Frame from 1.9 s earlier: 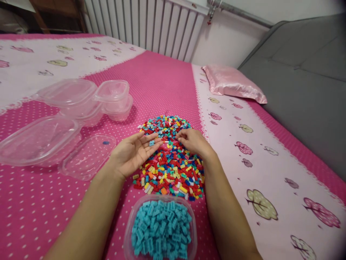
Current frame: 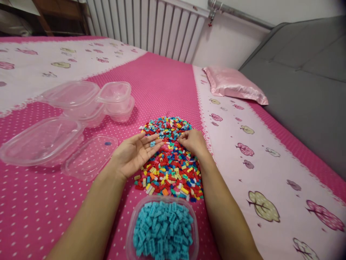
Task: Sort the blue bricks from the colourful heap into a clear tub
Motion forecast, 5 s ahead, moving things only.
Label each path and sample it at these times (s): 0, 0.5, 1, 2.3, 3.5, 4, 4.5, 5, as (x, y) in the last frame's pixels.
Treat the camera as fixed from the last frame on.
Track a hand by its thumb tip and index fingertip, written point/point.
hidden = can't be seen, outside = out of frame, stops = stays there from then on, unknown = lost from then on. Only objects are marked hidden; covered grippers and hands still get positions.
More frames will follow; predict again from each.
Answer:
right hand: (179, 139)/(179, 141) (167, 135)/(166, 134) (178, 129)/(172, 127) (176, 138)/(173, 134) (180, 132)/(177, 128) (173, 131)/(173, 127) (161, 138)/(158, 132) (164, 132)/(159, 131)

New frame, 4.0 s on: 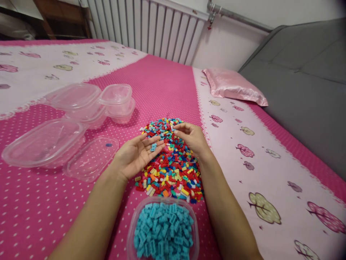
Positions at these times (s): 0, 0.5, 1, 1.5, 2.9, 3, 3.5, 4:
handful of light blue bricks: (154, 147) (154, 147) (155, 148) (150, 147) (151, 147) (151, 147) (150, 147) (145, 146)
left hand: (148, 136)/(159, 135) (149, 137)/(157, 134) (149, 136)/(159, 133) (145, 136)/(151, 133) (146, 136)/(153, 136) (145, 136)/(153, 136) (145, 136)/(151, 134) (141, 137)/(144, 133)
right hand: (173, 132)/(173, 129) (161, 139)/(158, 134) (164, 134)/(160, 132) (172, 142)/(170, 139) (176, 134)/(170, 132) (178, 138)/(172, 136) (178, 143)/(175, 143) (177, 144)/(171, 141)

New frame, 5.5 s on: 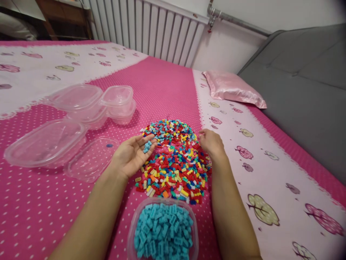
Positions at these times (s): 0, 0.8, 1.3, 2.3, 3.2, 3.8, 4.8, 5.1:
handful of light blue bricks: (147, 147) (147, 147) (147, 147) (154, 150) (152, 148) (152, 148) (156, 150) (159, 151)
left hand: (144, 139)/(149, 133) (143, 138)/(149, 135) (143, 138)/(149, 134) (150, 137)/(157, 137) (148, 138)/(155, 134) (147, 137)/(156, 135) (151, 137)/(163, 139) (154, 138)/(166, 138)
right hand: (201, 135)/(198, 132) (194, 140)/(192, 135) (197, 140)/(195, 136) (169, 135)/(168, 128) (192, 139)/(192, 137) (194, 138)/(191, 136) (173, 137)/(172, 136) (169, 140)/(167, 136)

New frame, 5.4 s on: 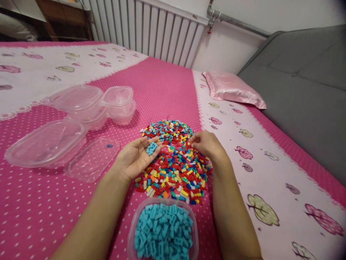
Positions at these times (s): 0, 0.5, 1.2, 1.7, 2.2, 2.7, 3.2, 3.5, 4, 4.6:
handful of light blue bricks: (152, 149) (151, 149) (146, 147) (144, 145) (130, 159) (118, 197) (126, 196) (126, 196) (118, 193) (148, 228)
left hand: (147, 140)/(156, 136) (148, 139)/(156, 136) (148, 141)/(153, 137) (147, 140)/(150, 136) (133, 155)/(135, 148) (119, 190)/(120, 188) (128, 191)/(131, 181) (128, 199)/(129, 183) (112, 185)/(121, 178) (139, 197)/(161, 205)
right hand: (193, 146)/(189, 143) (189, 155)/(181, 149) (180, 143)/(174, 145) (183, 145)/(178, 147) (230, 196)/(231, 186) (239, 209)/(239, 195) (236, 205)/(237, 194) stops

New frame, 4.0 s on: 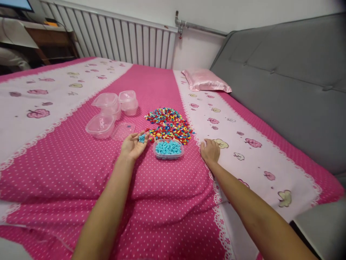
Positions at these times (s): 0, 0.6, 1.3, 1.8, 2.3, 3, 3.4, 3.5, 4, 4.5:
handful of light blue bricks: (142, 139) (159, 138) hidden hidden hidden hidden hidden hidden hidden hidden
left hand: (138, 135)/(142, 131) (153, 128)/(161, 127) (169, 132)/(172, 130) (176, 163)/(178, 152) (172, 160)/(173, 152) (181, 153)/(175, 140) (183, 152)/(176, 139) (185, 153)/(178, 139) (184, 157)/(181, 143) (181, 160)/(180, 147)

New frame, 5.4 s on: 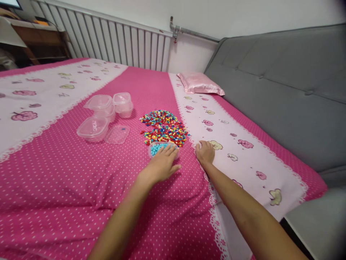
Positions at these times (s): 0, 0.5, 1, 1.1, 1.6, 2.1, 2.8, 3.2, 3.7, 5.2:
clear plastic lid: (118, 134) (118, 134) (118, 134) (118, 134) (114, 130) (140, 132) (157, 145) (161, 147) (163, 148) (163, 150)
left hand: (179, 166)/(178, 151) (168, 158)/(166, 144) (122, 143)/(119, 140) (122, 143)/(120, 143) (111, 135)/(110, 135) (123, 133)/(122, 134) (143, 138)/(139, 137) (151, 137)/(145, 137) (154, 137)/(150, 139) (154, 145)/(154, 140)
right hand: (199, 144)/(200, 141) (199, 144)/(200, 142) (199, 145)/(200, 142) (199, 145)/(200, 142) (199, 145)/(200, 142) (199, 145)/(200, 142) (200, 144)/(200, 142) (183, 135)/(180, 132) (174, 143)/(171, 140) (174, 145)/(171, 139)

